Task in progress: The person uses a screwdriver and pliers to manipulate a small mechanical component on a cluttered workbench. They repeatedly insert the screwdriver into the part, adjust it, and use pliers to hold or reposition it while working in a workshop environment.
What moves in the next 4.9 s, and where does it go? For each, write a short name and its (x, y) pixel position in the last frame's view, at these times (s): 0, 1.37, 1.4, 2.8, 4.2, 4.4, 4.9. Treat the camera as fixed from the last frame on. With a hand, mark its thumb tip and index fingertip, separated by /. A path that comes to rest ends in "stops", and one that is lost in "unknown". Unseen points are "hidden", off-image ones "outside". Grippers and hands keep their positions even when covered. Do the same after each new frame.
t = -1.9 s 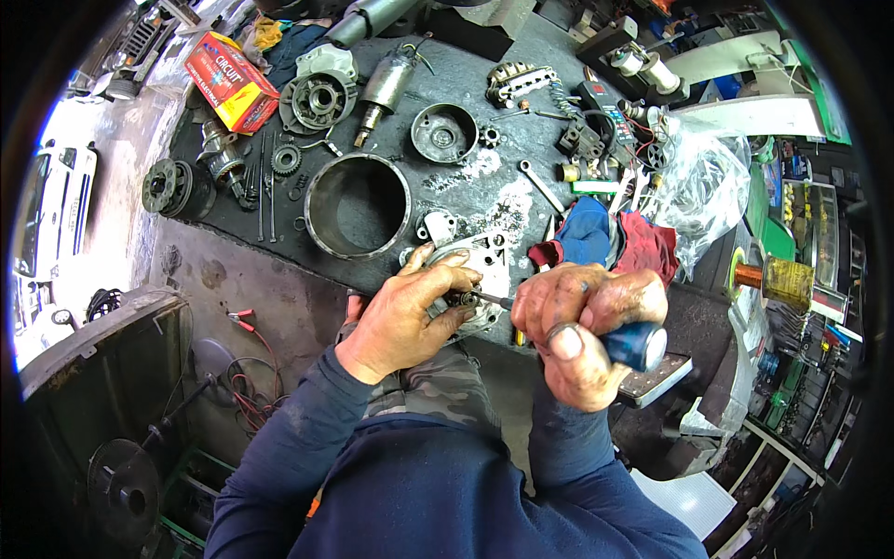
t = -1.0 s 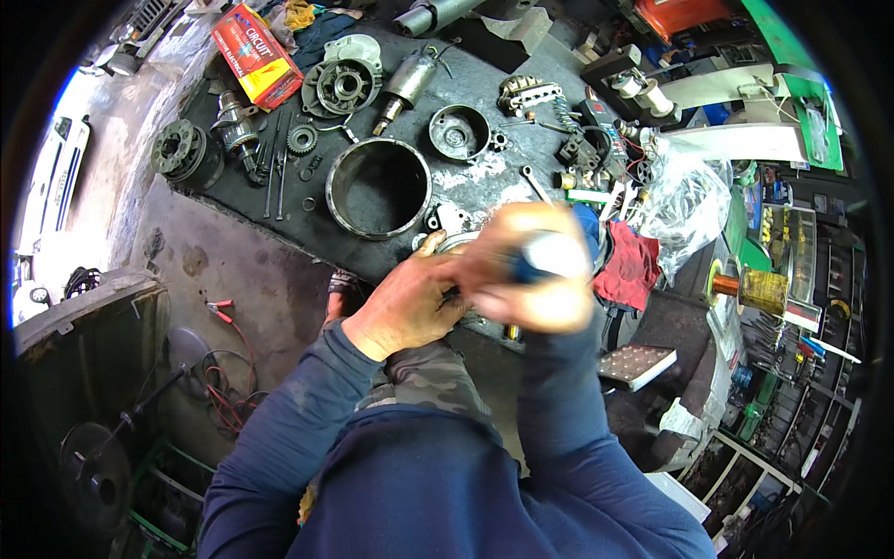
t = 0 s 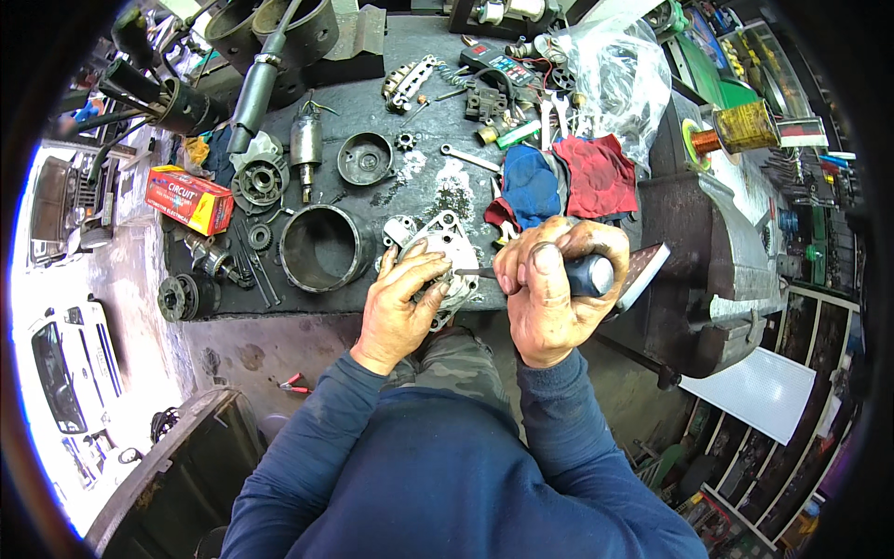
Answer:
blue-handled screwdriver: (552, 275) (458, 219) (458, 217) (529, 236) (490, 252) (482, 205) (440, 210)
small steel pinion gear: (439, 279) (439, 287) (440, 286) (453, 266) (399, 247) (396, 229) hidden
silver starter motor housing with shaft: (436, 260) (426, 264) (426, 265) (440, 258) (448, 276) stops
left hand: (445, 288)/(448, 263) (450, 298)/(450, 270) (449, 299)/(449, 270) (476, 282)/(457, 230) (419, 251)/(423, 223) (419, 229)/(424, 202) (430, 190)/(434, 167)
right hand: (529, 251)/(566, 246) (434, 195)/(457, 176) (430, 193)/(452, 176) (531, 199)/(522, 196) (488, 195)/(479, 202) (468, 185)/(490, 185) (510, 256)/(492, 239)

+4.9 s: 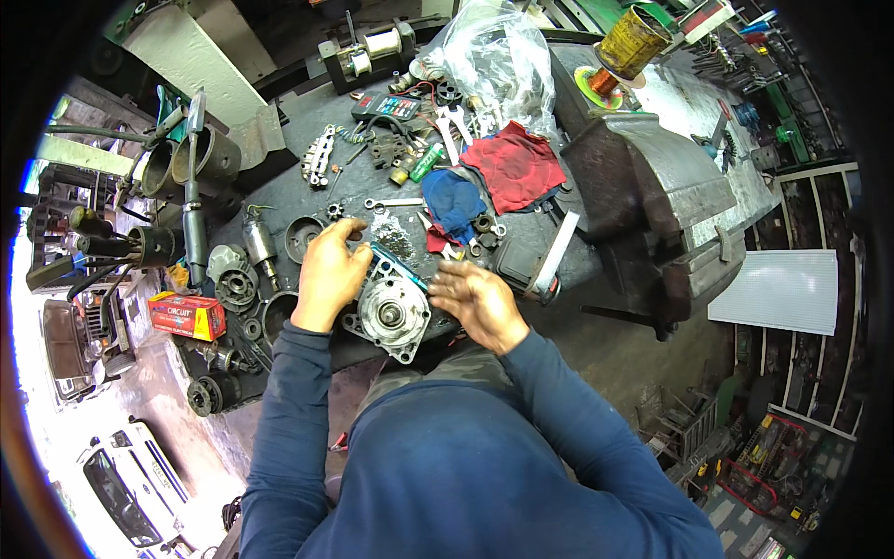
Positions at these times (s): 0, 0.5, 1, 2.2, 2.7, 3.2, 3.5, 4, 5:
small steel pinion gear: hidden hidden hidden (356, 349) (370, 387) (361, 405) (361, 400) (355, 401) (389, 337)
blue rag: (451, 201) (445, 182) (445, 182) (453, 202) stops
left hand: (365, 246)/(363, 224) (470, 218)/(480, 207) (470, 229)/(479, 213) (364, 360)/(365, 336) (378, 396)/(377, 373) (368, 415)/(369, 398) (367, 408)/(367, 392) (362, 409)/(363, 391) (405, 352)/(381, 325)
right hand: (457, 275)/(440, 265) (494, 298)/(463, 278) (467, 301)/(455, 294) (400, 322)/(401, 304) (421, 311)/(410, 294) (430, 310)/(422, 295) (430, 310)/(421, 295) (429, 309)/(422, 294) (422, 313)/(416, 295)

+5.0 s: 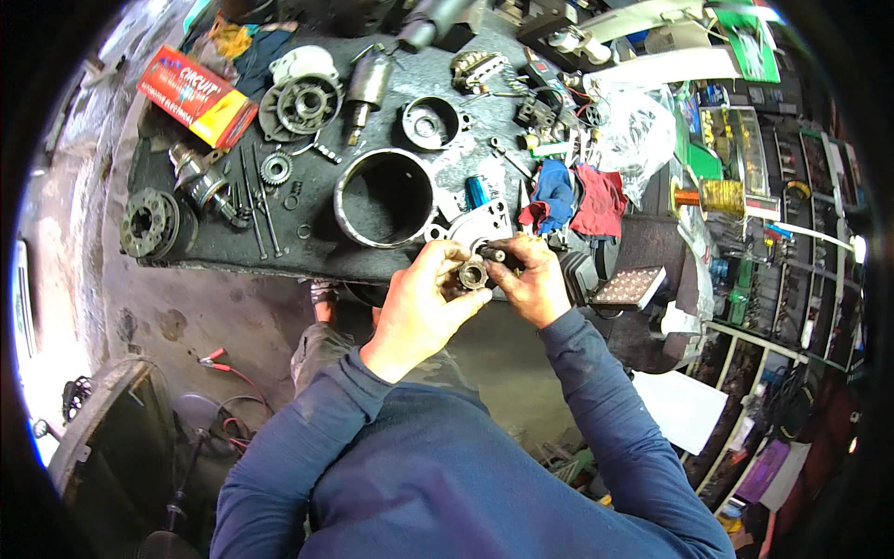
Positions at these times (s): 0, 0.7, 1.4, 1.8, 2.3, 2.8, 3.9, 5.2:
small steel pinion gear: (471, 275) (459, 259) (462, 250) (463, 251) (468, 253) (465, 250) (448, 244) (479, 254)
silver starter motor housing with shaft: (475, 238) (444, 231) (439, 229) (440, 228) (446, 233) (448, 236) (423, 238) (462, 236)
left hand: (482, 298)/(469, 258) (471, 278)/(449, 247) (475, 272)/(474, 240) (476, 266)/(476, 236) (465, 269)/(475, 237) (472, 265)/(472, 234) (443, 259)/(447, 223) (477, 271)/(481, 237)
right hand: (487, 268)/(491, 249) (461, 266)/(471, 248) (455, 268)/(468, 251) (458, 269)/(469, 246) (479, 240)/(478, 238) (474, 243)/(465, 235) (503, 217)/(497, 209) (496, 263)/(501, 246)

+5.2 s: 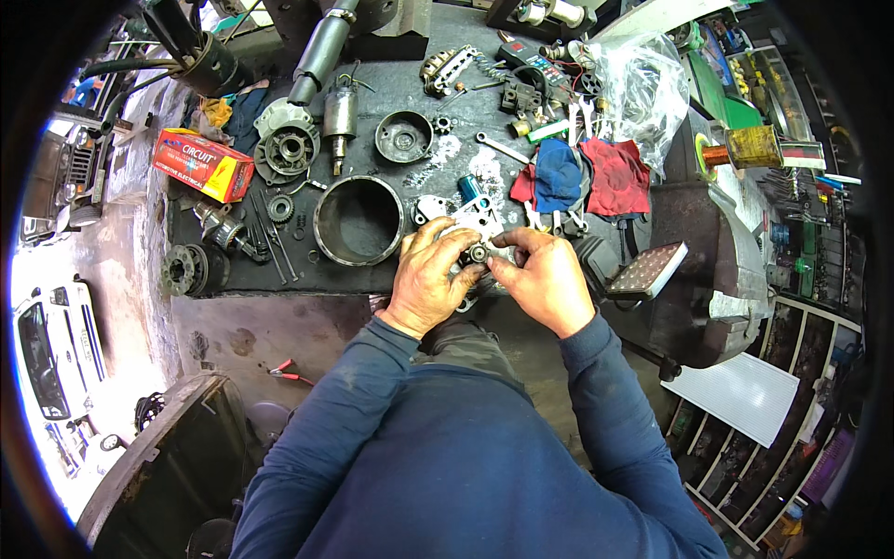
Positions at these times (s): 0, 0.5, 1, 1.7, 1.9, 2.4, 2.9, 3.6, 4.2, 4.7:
blue-handled screwdriver: (472, 194) (472, 194) (472, 194) (472, 194) (472, 194) (472, 194) (472, 194) (499, 198) (621, 234) (622, 237)
left hand: (479, 272)/(475, 237) (485, 271)/(477, 240) (478, 271)/(475, 238) (479, 270)/(474, 244) (478, 271)/(472, 249) stops
right hand: (491, 262)/(499, 243) (507, 248)/(496, 233) (480, 255)/(487, 247) (481, 258)/(485, 250) (497, 252)/(496, 247) (519, 247)/(538, 238) (512, 243)/(521, 229) (486, 184)/(499, 176) (675, 214)/(620, 201) (650, 241)/(589, 218)

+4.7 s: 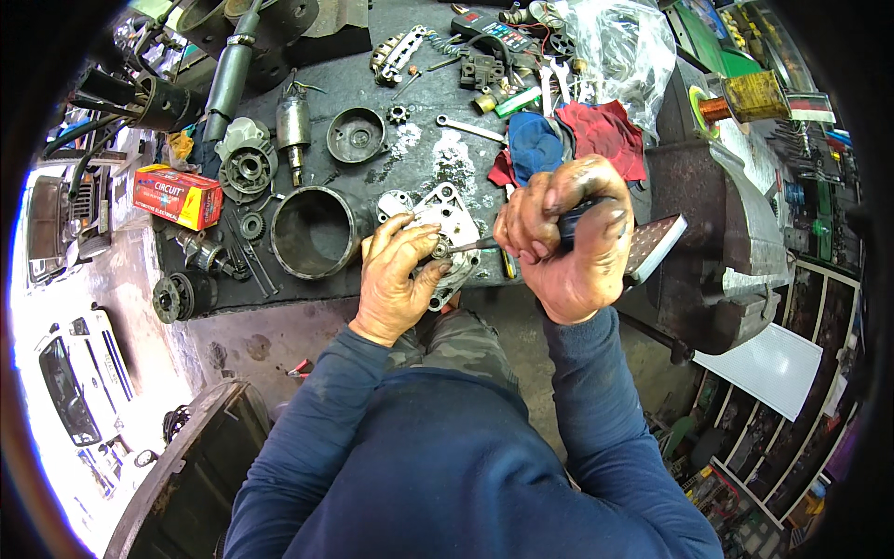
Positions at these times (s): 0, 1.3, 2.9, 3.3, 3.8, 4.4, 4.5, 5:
blue-handled screwdriver: (545, 233) (494, 250) (501, 280) (495, 263) (471, 291) (448, 303) (439, 303) (441, 318)
right hand: (611, 226)/(540, 201) (565, 317)/(524, 278) (500, 373)/(517, 339) (538, 335)/(540, 306) (499, 360)/(516, 331) (433, 374)/(466, 358) (438, 374)/(472, 353) (455, 370)/(482, 358)

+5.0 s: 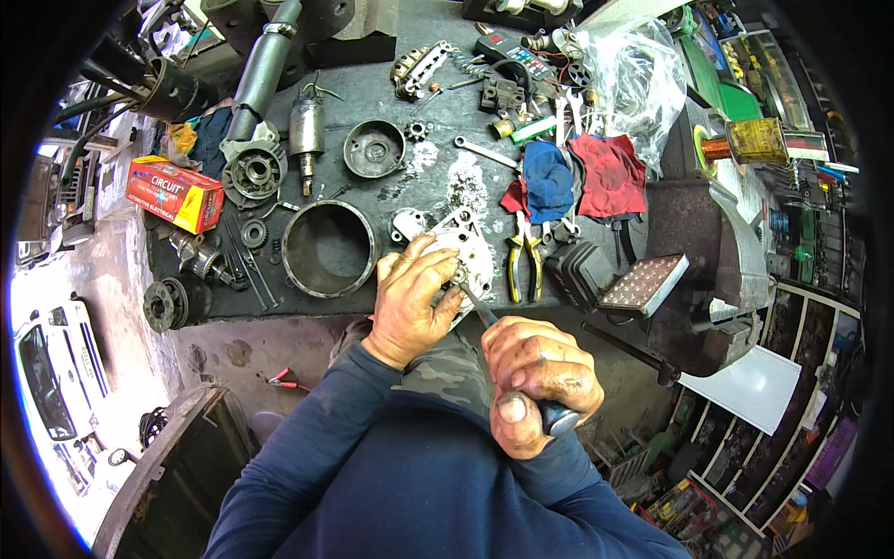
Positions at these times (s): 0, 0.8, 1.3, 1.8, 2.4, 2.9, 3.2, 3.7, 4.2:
blue-handled screwdriver: (517, 362) (517, 345) (518, 355) (547, 336) (567, 316) (566, 261) (571, 292) (564, 279) (556, 286)
right hand: (492, 400)/(517, 388) (485, 408)/(513, 396) (493, 392)/(519, 380) (541, 340)/(562, 326) (576, 308)/(588, 286) (567, 218)/(580, 217) (582, 268)/(593, 251) (577, 267)/(580, 245) (550, 284)/(563, 265)

